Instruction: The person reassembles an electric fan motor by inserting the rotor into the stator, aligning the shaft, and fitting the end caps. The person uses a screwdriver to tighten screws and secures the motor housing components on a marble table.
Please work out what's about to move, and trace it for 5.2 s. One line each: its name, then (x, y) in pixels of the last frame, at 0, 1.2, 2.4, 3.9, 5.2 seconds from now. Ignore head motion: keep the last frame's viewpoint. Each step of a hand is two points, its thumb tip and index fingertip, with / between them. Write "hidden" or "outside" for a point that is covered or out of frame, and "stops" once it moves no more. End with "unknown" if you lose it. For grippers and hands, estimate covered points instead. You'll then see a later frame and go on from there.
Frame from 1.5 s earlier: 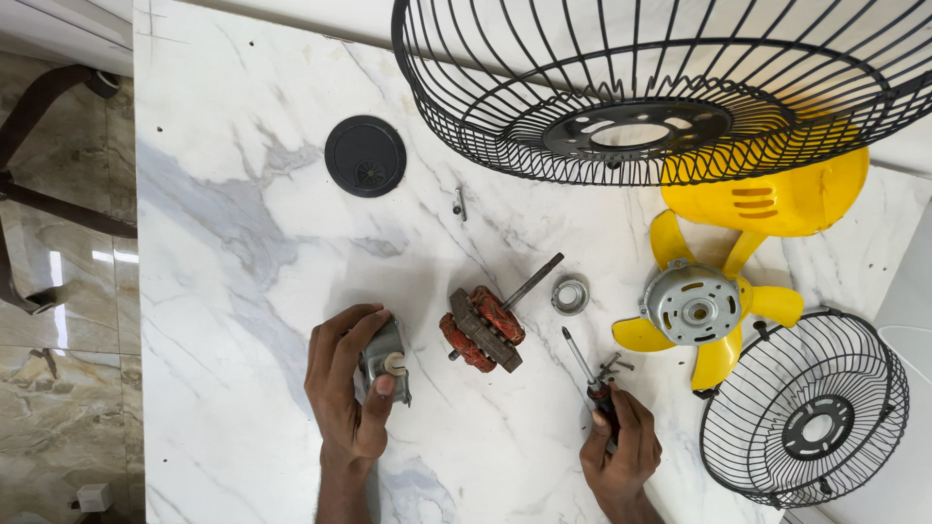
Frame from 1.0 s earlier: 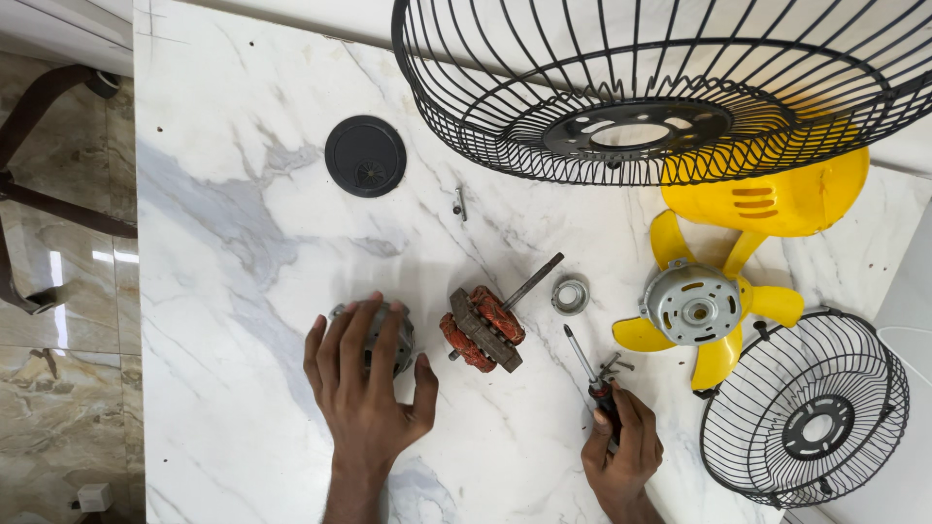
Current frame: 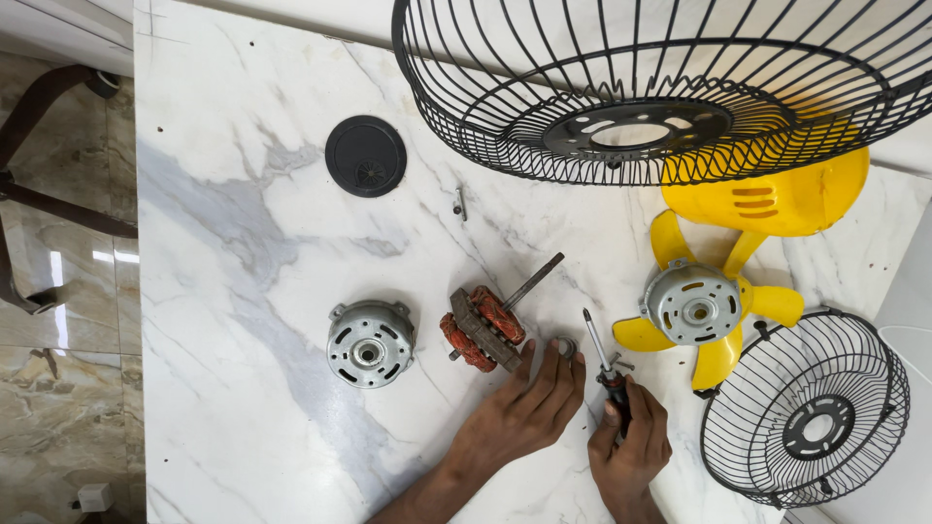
grey metal motor end cap: (370, 345) (417, 414) (533, 406) (558, 403) (578, 356)
red and black screwdriver: (609, 376) (581, 322) stops
silver bearing retainer ring: (564, 349) (556, 393) (558, 416) hidden (578, 381)
left hand: (565, 388)/(575, 354) (452, 441)/(383, 381) (550, 422)/(540, 380) (560, 432)/(539, 384) (548, 379)/(556, 329)
right hand: (613, 398)/(630, 381) (543, 414)/(530, 392) (572, 433)/(579, 421) (573, 431)/(577, 410) (565, 386)/(591, 380)

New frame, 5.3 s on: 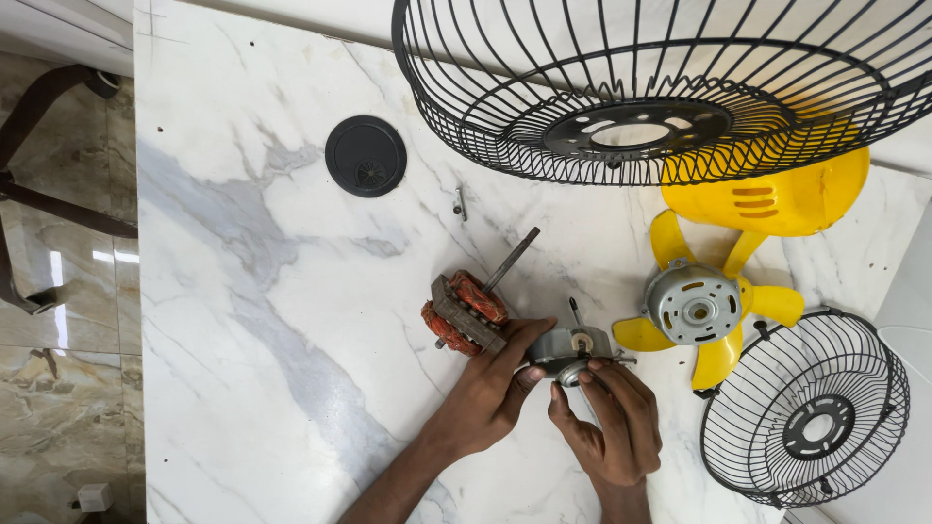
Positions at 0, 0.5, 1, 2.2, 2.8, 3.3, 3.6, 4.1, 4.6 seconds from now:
grey metal motor end cap: (569, 351) (558, 333) (561, 342) (560, 359) (559, 359) (562, 363) (564, 359) (547, 375) (546, 374)
red and black screwdriver: (578, 317) (578, 317) (578, 317) (578, 317) (578, 317) (578, 317) (578, 317) (578, 317) (597, 370)
small black star washer: hidden (625, 457) (625, 457) (625, 457) (625, 457) (625, 457) (625, 457) (625, 457) (642, 434)
left hand: (541, 371)/(549, 324) (531, 363)/(536, 316) (529, 370)/(533, 320) (530, 386)/(540, 340) (528, 386)/(537, 341) (532, 391)/(540, 348) (536, 401)/(535, 345) (523, 386)/(525, 350) (522, 383)/(523, 347)
right hand: (561, 377)/(586, 369) (547, 349)/(558, 341) (559, 358)/(555, 349) (551, 377)/(551, 373) (544, 371)/(551, 370) (547, 375)/(562, 372) (577, 390)/(582, 382) (621, 477)/(632, 467) (632, 442)/(643, 423)

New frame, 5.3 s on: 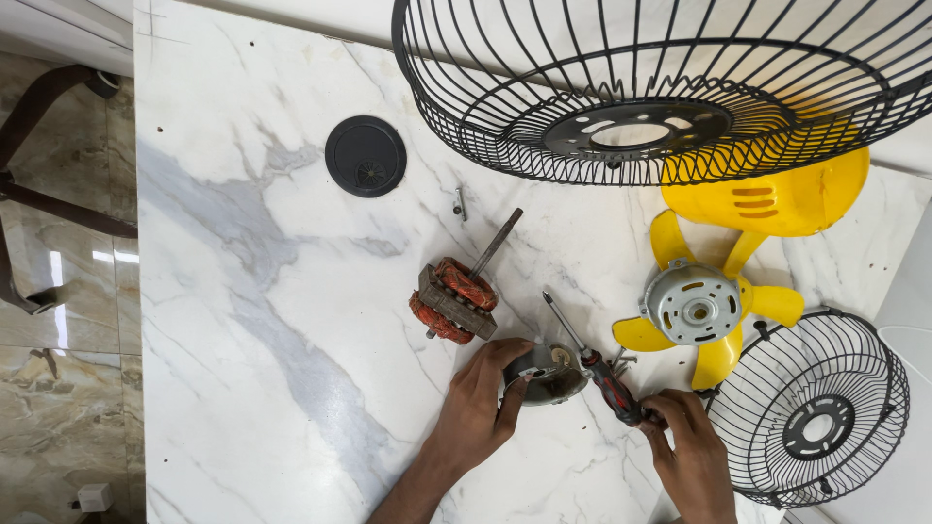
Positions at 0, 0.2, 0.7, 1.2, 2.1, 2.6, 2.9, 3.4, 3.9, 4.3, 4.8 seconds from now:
grey metal motor end cap: (545, 374) (545, 374) (544, 374) (541, 370) (534, 364) (538, 354) (537, 355) stops
silver bearing retainer ring: hidden hidden hidden (535, 361) hidden hidden hidden (560, 396) (554, 410) (546, 402) (544, 417)
small black star washer: (655, 419) (660, 416) (597, 428) hidden hidden hidden hidden hidden hidden hidden hidden
left hand: (526, 380)/(521, 346) (524, 380)/(522, 346) (523, 380)/(520, 345) (525, 364)/(512, 345) (530, 388)/(528, 376) (539, 375)/(528, 364) (551, 388)/(551, 358) (551, 406)/(549, 373) (546, 423)/(550, 395) (543, 420)/(547, 382) (538, 426)/(554, 395)
right hand: (644, 422)/(651, 401) (645, 422)/(664, 406) (609, 432)/(608, 412) (579, 382)/(586, 373) (577, 384)/(584, 371) (574, 384)/(584, 372) (573, 384)/(585, 372) (570, 400)/(576, 384) (560, 418)/(564, 400) (559, 416)/(565, 393) (553, 425)/(562, 409)

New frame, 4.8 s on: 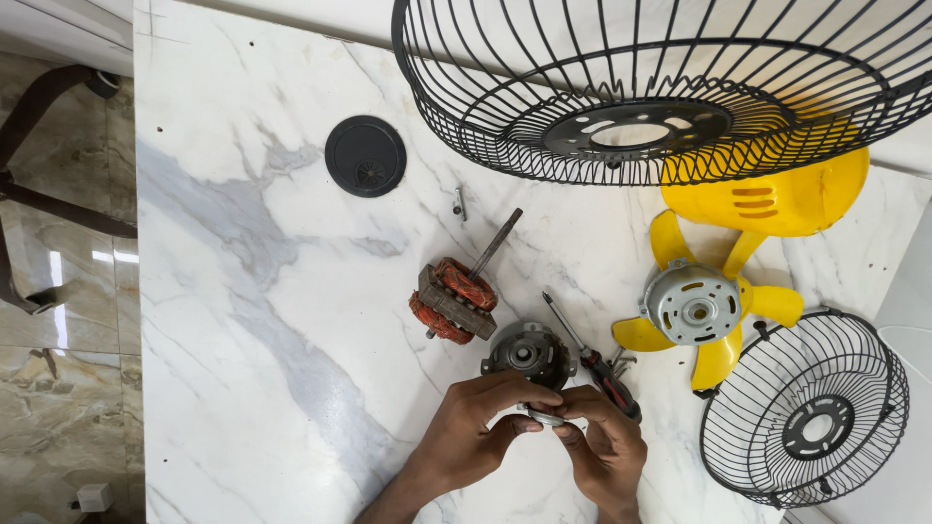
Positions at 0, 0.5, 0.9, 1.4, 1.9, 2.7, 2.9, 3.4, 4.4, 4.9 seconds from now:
grey metal motor end cap: (529, 358) (529, 358) (529, 358) (529, 358) (529, 358) (544, 371) (544, 368) (555, 380) (564, 388) (564, 393)
silver bearing retainer ring: (545, 418) (562, 416) (546, 413) (537, 417) (545, 424) (555, 402) (563, 398) hidden hidden hidden
left hand: (539, 427)/(555, 396) (549, 436)/(557, 403) (520, 421)/(548, 397) (536, 429)/(537, 394) (527, 424)/(546, 398) (505, 389)/(532, 335) (512, 400)/(551, 363) (521, 408)/(561, 379) (520, 430)/(557, 392) (525, 403)/(556, 382)
right hand: (553, 426)/(562, 410) (569, 417)/(586, 404) (549, 420)/(567, 402) (544, 437)/(543, 424) (554, 434)/(572, 414) (563, 408)/(587, 414) (563, 394)/(577, 387) (561, 390)/(567, 389) (572, 398)/(575, 394) (571, 406)/(575, 403)

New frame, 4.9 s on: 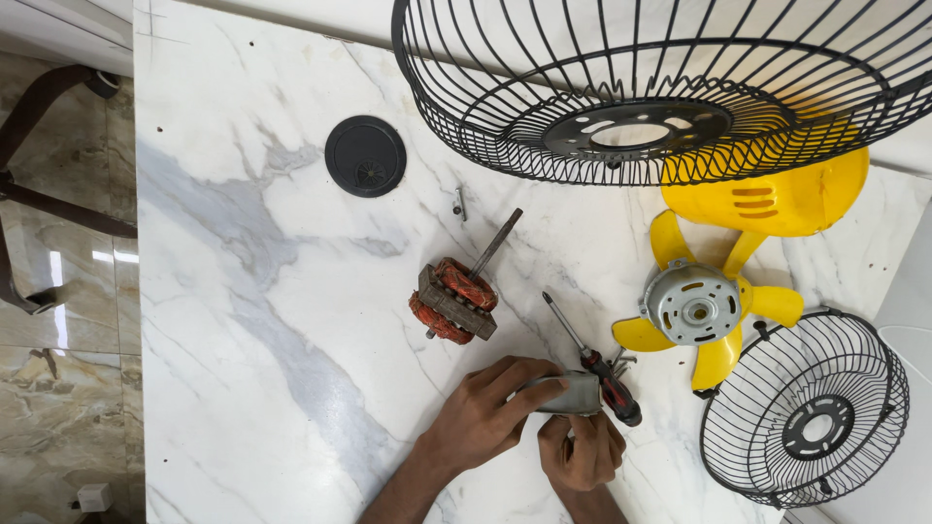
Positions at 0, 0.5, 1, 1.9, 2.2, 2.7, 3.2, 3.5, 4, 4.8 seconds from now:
grey metal motor end cap: (565, 393) (567, 422) (558, 422) (563, 412) (566, 406) (587, 401) (589, 393) (584, 392) (582, 383) (581, 384)
copper-wound stator with rotor shaft: (456, 303) (456, 303) (456, 303) (456, 303) (456, 303) (456, 303) (456, 303) (457, 303) (473, 316) (471, 318)
left hand: (526, 402)/(556, 382) (525, 424)/(553, 400) (513, 425)/(551, 388) (528, 398)/(545, 375) (527, 400)/(520, 369) (571, 454)/(565, 408) (497, 363)/(453, 346) (502, 343)/(438, 292) (468, 371)/(453, 352) (465, 334)/(477, 279)
right hand: (572, 406)/(576, 402) (564, 431)/(580, 439) (557, 428)/(601, 398) (566, 404)/(585, 391) (559, 408)/(597, 403) (586, 404)/(622, 405) (597, 392)/(630, 391) (592, 392)/(621, 388) (591, 386)/(622, 378) (593, 390)/(621, 385)

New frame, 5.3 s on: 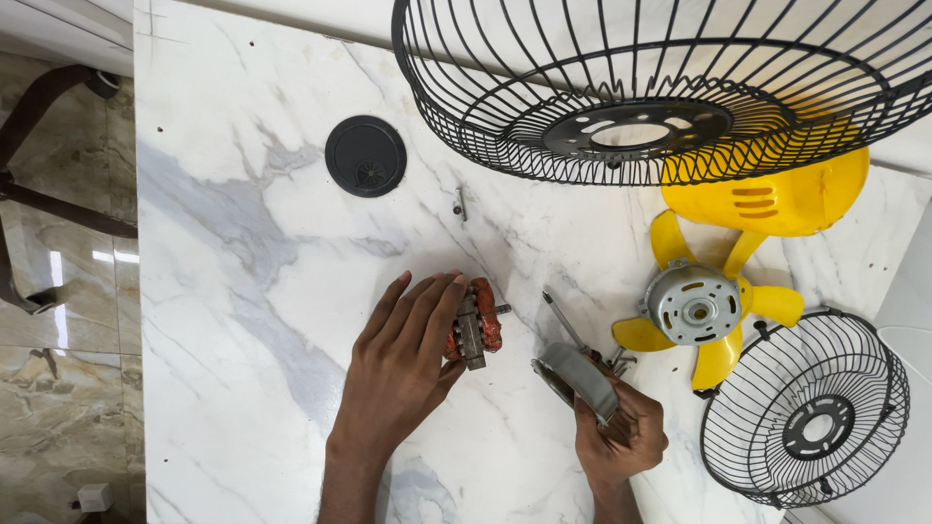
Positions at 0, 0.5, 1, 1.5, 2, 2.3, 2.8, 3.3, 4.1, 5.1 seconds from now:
grey metal motor end cap: (577, 381) (604, 382) (594, 377) (578, 371) (569, 367) (569, 369) (572, 370) (573, 379) (597, 383) (590, 401)
copper-wound stator with rotor shaft: (469, 320) (523, 386) (541, 387) (543, 388) (536, 392) (537, 392) (535, 393) (525, 407) (488, 365) (488, 365)
silver bearing retainer ring: hidden hidden hidden hidden hidden hidden hidden (563, 377) (588, 376) hidden
left hand: (473, 360)/(460, 276) (521, 409)/(521, 355) (533, 387)/(534, 358) (538, 388)/(539, 366) (547, 426)/(550, 386) (545, 424)/(551, 386) (543, 423)/(548, 385) (535, 431)/(533, 390) (479, 397)/(489, 333) (589, 435)/(595, 405)
right hand: (587, 388)/(619, 382) (612, 384)/(648, 388) (596, 381)/(634, 376) (583, 382)/(612, 364) (567, 390)/(585, 357) (558, 385)/(586, 355) (571, 376)/(586, 350) (583, 381)/(594, 345) (609, 387)/(640, 357) (585, 435)/(609, 409)

